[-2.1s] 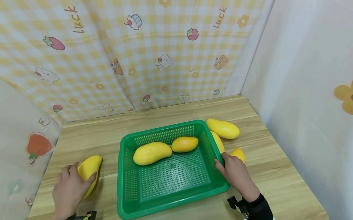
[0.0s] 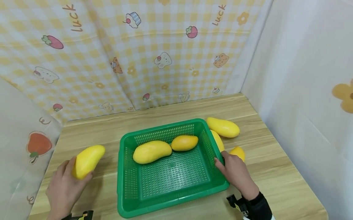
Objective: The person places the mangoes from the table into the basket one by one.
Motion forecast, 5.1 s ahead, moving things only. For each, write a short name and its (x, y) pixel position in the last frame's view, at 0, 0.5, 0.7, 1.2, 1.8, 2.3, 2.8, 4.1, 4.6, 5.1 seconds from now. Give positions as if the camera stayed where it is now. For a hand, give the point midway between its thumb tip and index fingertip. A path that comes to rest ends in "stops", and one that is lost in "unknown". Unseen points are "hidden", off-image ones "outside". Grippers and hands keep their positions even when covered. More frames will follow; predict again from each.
large yellow mango: (87, 163) (91, 153) (95, 148) (116, 138) (148, 137) (161, 146) (164, 157) (161, 168) (159, 169) (158, 170)
left hand: (79, 166) (84, 157) (86, 152) (109, 141) (140, 140) (158, 147) (162, 159) (159, 172) (155, 173) (154, 175)

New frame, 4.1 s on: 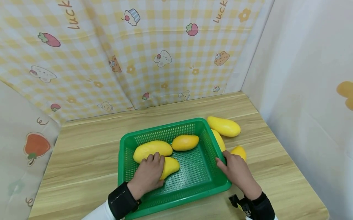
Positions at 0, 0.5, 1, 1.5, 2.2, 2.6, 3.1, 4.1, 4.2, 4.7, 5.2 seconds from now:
large yellow mango: (162, 169) (160, 170) (159, 170) (159, 171) (159, 170) (159, 171) (155, 173) stops
left hand: (160, 172) (156, 174) (155, 176) (156, 178) (155, 174) (156, 175) (144, 161) (123, 171) (123, 173) stops
right hand: (218, 162) (218, 162) (218, 162) (218, 162) (219, 163) (219, 163) (219, 162) (219, 163) (219, 162) (218, 161) (241, 148)

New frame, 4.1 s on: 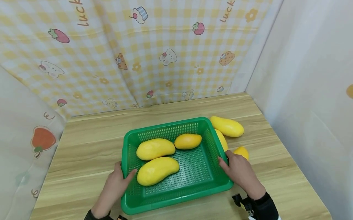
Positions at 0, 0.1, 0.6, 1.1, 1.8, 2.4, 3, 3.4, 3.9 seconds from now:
small orange-yellow mango: (242, 153) (242, 153) (242, 153) (242, 153) (236, 158) (235, 159) (243, 152) (240, 139) (220, 130)
right hand: (221, 162) (221, 162) (220, 160) (244, 148) (239, 154) (234, 159) (245, 150) (241, 137) (223, 130)

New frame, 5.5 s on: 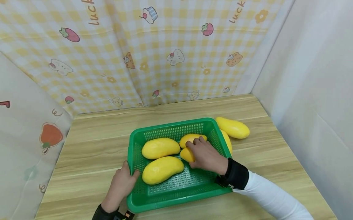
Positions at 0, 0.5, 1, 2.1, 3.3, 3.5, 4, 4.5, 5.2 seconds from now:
right hand: (187, 157) (186, 159) (186, 160) (187, 158) (195, 143) (203, 138) (229, 125) (236, 129) (228, 134)

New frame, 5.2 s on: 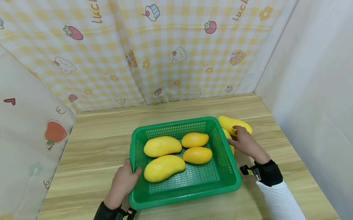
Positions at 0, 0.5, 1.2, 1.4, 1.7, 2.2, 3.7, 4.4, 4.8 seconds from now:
large yellow mango: (229, 141) (229, 141) (231, 144) (232, 145) (234, 146) (246, 142) (215, 146) (204, 158) (201, 166)
right hand: (230, 133) (225, 135) (224, 136) (225, 137) (228, 137) (244, 132) (210, 142) (199, 156) (195, 165)

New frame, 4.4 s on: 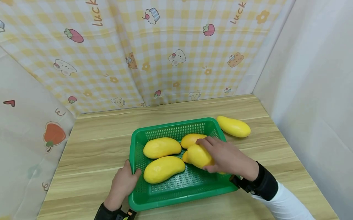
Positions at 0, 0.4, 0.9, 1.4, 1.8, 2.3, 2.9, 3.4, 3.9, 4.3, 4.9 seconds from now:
large yellow mango: (204, 158) (201, 165) (199, 175) (198, 178) (198, 178) (198, 177) (200, 175) stops
right hand: (199, 156) (195, 166) (192, 174) (192, 180) (191, 179) (190, 178) (191, 171) (199, 149) (217, 125) (225, 119) (230, 124)

